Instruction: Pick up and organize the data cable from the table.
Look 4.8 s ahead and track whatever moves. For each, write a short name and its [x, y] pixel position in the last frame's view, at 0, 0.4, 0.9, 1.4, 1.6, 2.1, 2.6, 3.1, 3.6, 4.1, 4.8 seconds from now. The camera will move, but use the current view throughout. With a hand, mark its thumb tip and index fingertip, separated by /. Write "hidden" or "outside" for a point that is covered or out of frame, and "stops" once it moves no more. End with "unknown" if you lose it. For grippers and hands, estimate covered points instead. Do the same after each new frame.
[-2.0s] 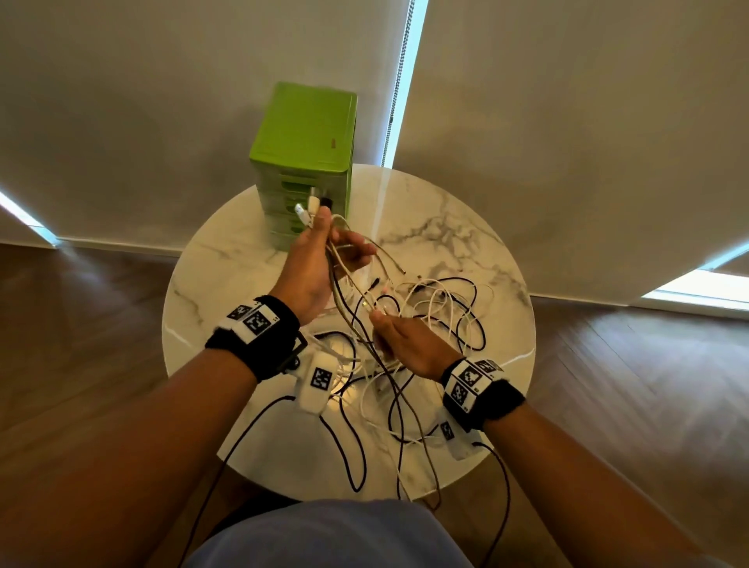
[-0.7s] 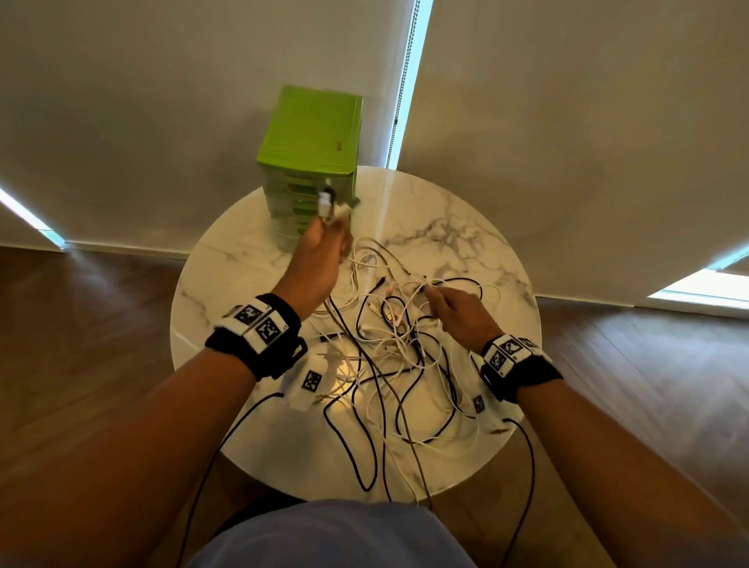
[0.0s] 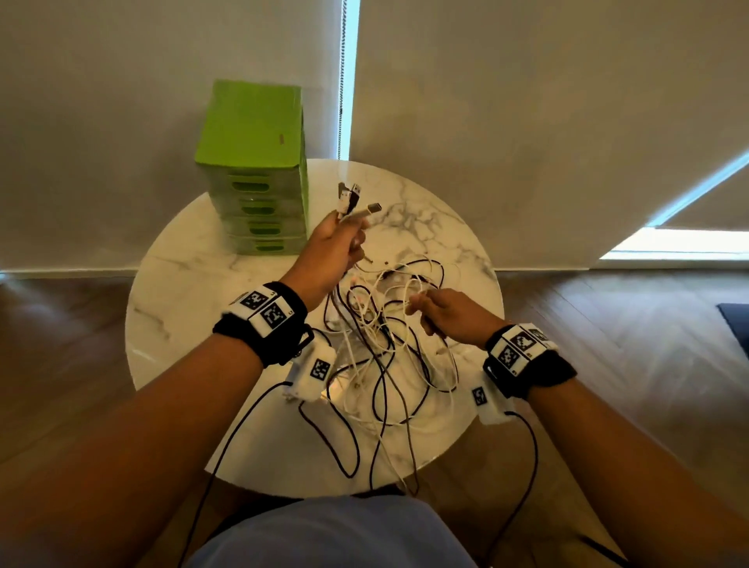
bundle of black and white data cables: [342, 299] [410, 327] [393, 329] [389, 328] [381, 323] [398, 337] [385, 273] [326, 309] [320, 311] [324, 303] [329, 322]
white USB cable: hidden hidden hidden hidden hidden hidden hidden hidden hidden [362, 240] [353, 274]
left hand: [358, 214]/[367, 224] [443, 265]/[455, 280] [410, 258]/[423, 281] [396, 254]/[405, 275] [381, 248]/[388, 272] [423, 263]/[408, 284] [341, 199]/[339, 209] [337, 225]/[327, 231] [325, 256]/[313, 258] [328, 252]/[317, 254] [349, 273]/[350, 273]
right hand: [411, 293]/[409, 316] [461, 373]/[468, 344] [484, 361]/[476, 370] [414, 317]/[409, 329] [459, 313]/[452, 327] [372, 374]/[372, 387] [451, 335]/[469, 336] [349, 412]/[366, 405] [362, 284]/[370, 290] [370, 248]/[376, 245] [366, 268]/[361, 265]

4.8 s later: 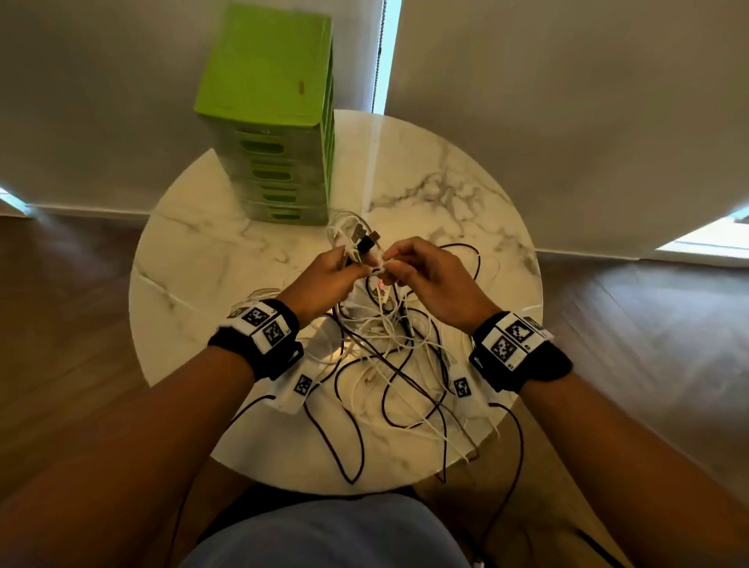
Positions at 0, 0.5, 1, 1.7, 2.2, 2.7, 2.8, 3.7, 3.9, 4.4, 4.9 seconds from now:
bundle of black and white data cables: [343, 319] [344, 339] [368, 335] [352, 327] [308, 309] [332, 310] [330, 307] [312, 320] [313, 314] [265, 292] [275, 328]
white USB cable: [377, 267] [392, 262] [398, 243] [363, 307] [365, 273] [345, 274] [342, 277] [332, 303] [328, 275] [314, 263] [328, 237]
left hand: [372, 265]/[373, 264] [367, 272]/[379, 275] [372, 266]/[365, 264] [347, 229]/[360, 267] [290, 183]/[307, 237] [310, 199]/[345, 232] [302, 191]/[326, 231] [352, 222]/[336, 257] [332, 210]/[328, 249] [235, 140]/[240, 198] [309, 203]/[323, 242]
right hand: [392, 263]/[387, 258] [386, 264]/[380, 266] [416, 251]/[412, 257] [354, 330]/[367, 324] [394, 290]/[403, 320] [327, 292]/[345, 314] [333, 297]/[356, 322] [327, 262]/[317, 282] [319, 299]/[330, 310] [349, 303]/[358, 316] [317, 245]/[328, 250]

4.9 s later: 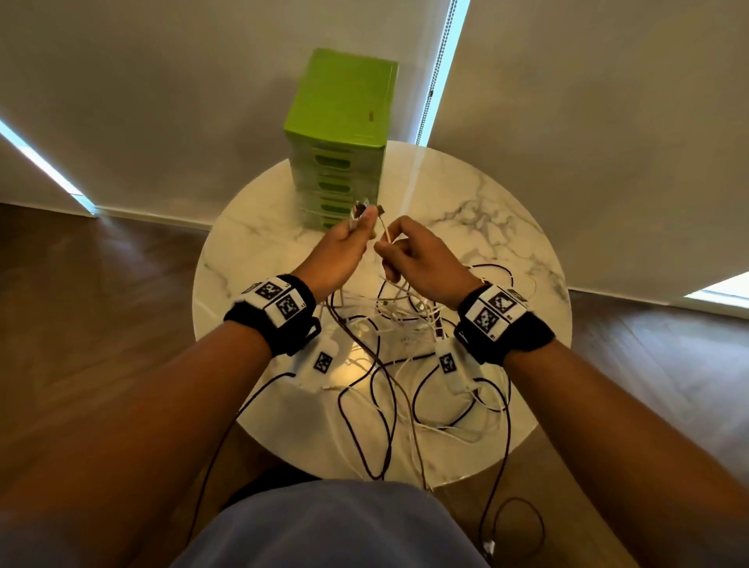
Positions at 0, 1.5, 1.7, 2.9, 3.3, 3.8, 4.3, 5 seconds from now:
bundle of black and white data cables: [335, 312] [396, 325] [460, 358] [484, 375] [469, 362] [461, 345] [492, 342] [506, 303]
white USB cable: [389, 237] [427, 308] [499, 353] [521, 362] [519, 375] [540, 324] hidden hidden
left hand: [379, 206]/[382, 242] [425, 222]/[422, 230] [515, 261]/[513, 272] [518, 290]/[518, 321] [498, 277]/[499, 311] [487, 262]/[489, 296] [535, 293]/[518, 313] [515, 243]/[504, 239]
right hand: [378, 243]/[386, 249] [464, 343]/[457, 338] [503, 380]/[515, 357] [521, 369]/[529, 381] [554, 390]/[570, 376] [561, 344]/[561, 347] [451, 348]/[449, 345] [545, 394]/[573, 368]

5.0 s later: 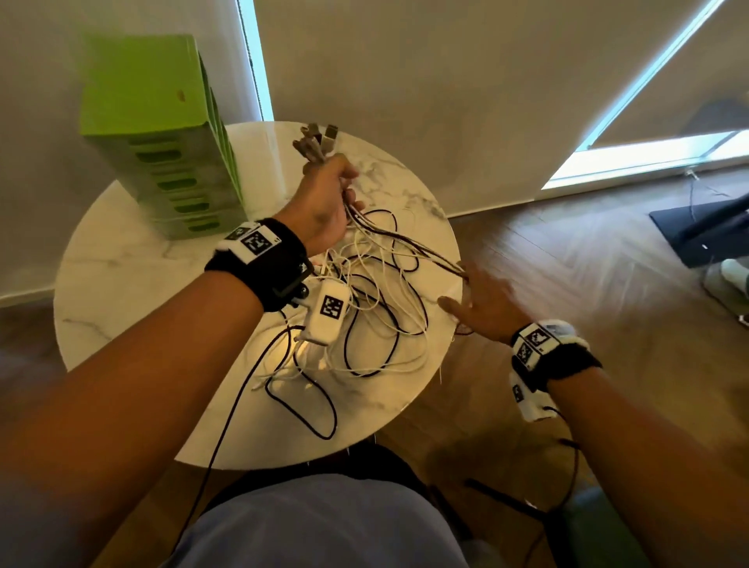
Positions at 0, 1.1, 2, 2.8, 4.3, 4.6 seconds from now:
bundle of black and white data cables: [377, 232] [287, 294] [285, 293] [279, 285] [254, 294] [260, 290]
pink USB cable: hidden hidden [296, 239] [273, 234] [273, 203] [271, 223]
left hand: [354, 171]/[344, 171] [279, 233]/[273, 237] [270, 236]/[263, 241] [256, 217]/[259, 233] [246, 201]/[264, 234] [257, 201]/[279, 214]
right hand: [440, 298]/[456, 268] [328, 299]/[327, 292] [324, 237]/[337, 240] [279, 252]/[287, 261] [287, 213]/[296, 238] [274, 230]/[264, 237]

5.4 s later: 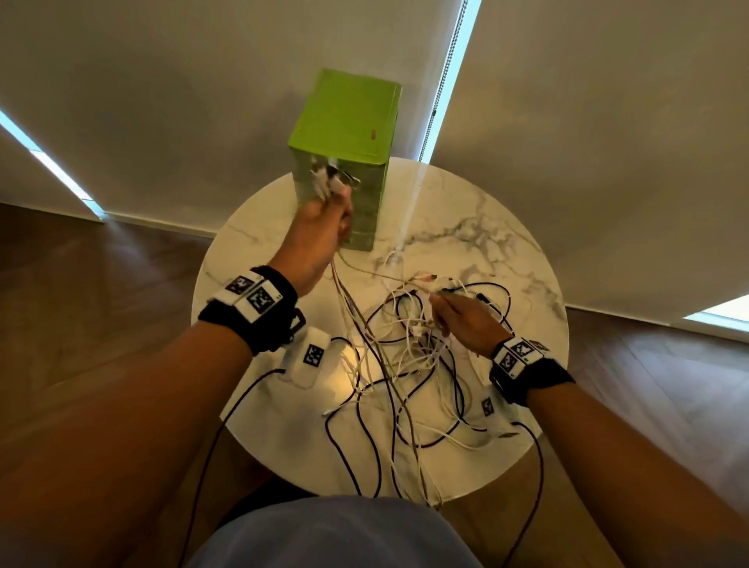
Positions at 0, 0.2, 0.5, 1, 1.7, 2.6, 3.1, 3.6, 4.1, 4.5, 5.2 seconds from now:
bundle of black and white data cables: [345, 295] [348, 324] [358, 324] [340, 288] [352, 327] [373, 326] [480, 357] [491, 423] [475, 405] [463, 388] [487, 380]
pink USB cable: [377, 274] [396, 262] [388, 275] [381, 253] [391, 285] [409, 268] [580, 305] [536, 433] [573, 456] [494, 367] hidden
left hand: [340, 183]/[345, 210] [388, 235]/[389, 262] [390, 249]/[384, 272] [316, 183]/[333, 194] [416, 244]/[401, 257] [406, 242]/[390, 265] [536, 264]/[529, 282] [542, 348]/[538, 364] [519, 321]/[510, 346] [501, 306]/[499, 336] [547, 309]/[517, 341]
right hand: [429, 294]/[437, 322] [405, 271]/[410, 291] [385, 282]/[389, 300] [418, 303]/[425, 331] [392, 269]/[392, 291] [407, 297]/[407, 283] [539, 356]/[520, 357] [507, 442]/[537, 392] [557, 450]/[558, 430] [502, 382]/[499, 385] [436, 413]/[438, 417]

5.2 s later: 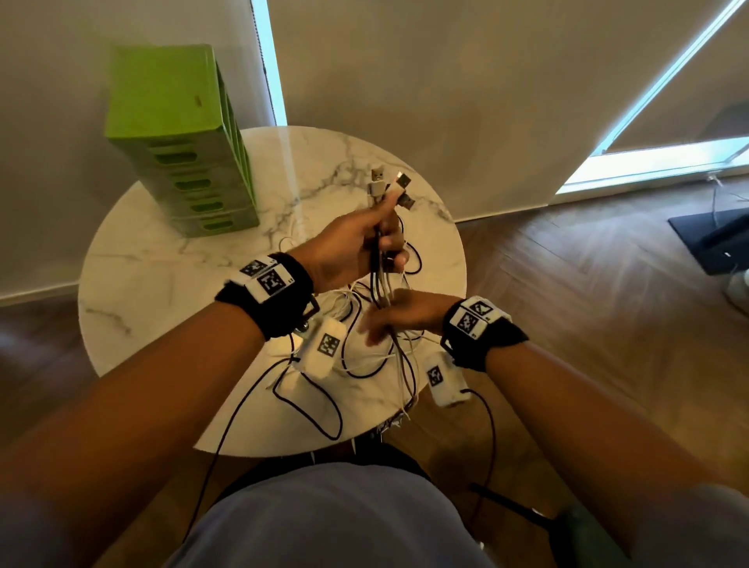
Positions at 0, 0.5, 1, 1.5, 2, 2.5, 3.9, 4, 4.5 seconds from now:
bundle of black and white data cables: [379, 279] [340, 231] [325, 268] [314, 273] [315, 259] [310, 268] [278, 286] [284, 288] [244, 258]
white USB cable: hidden hidden hidden [340, 248] [330, 172] [309, 242] [299, 237] [294, 248] [279, 246]
left hand: [394, 195]/[380, 230] [308, 148]/[305, 162] [312, 206]/[300, 206] [304, 219]/[292, 222] [298, 212]/[278, 211] [276, 201]/[284, 214] [260, 192]/[290, 228] [268, 195]/[299, 216] [150, 147]/[175, 172]
right hand: [355, 329]/[361, 334] [395, 312]/[401, 279] [387, 279]/[372, 286] [355, 251]/[336, 256] [322, 179]/[320, 187] [318, 247]/[325, 258] [302, 213]/[318, 244] [288, 213]/[297, 242] [341, 273]/[362, 300]

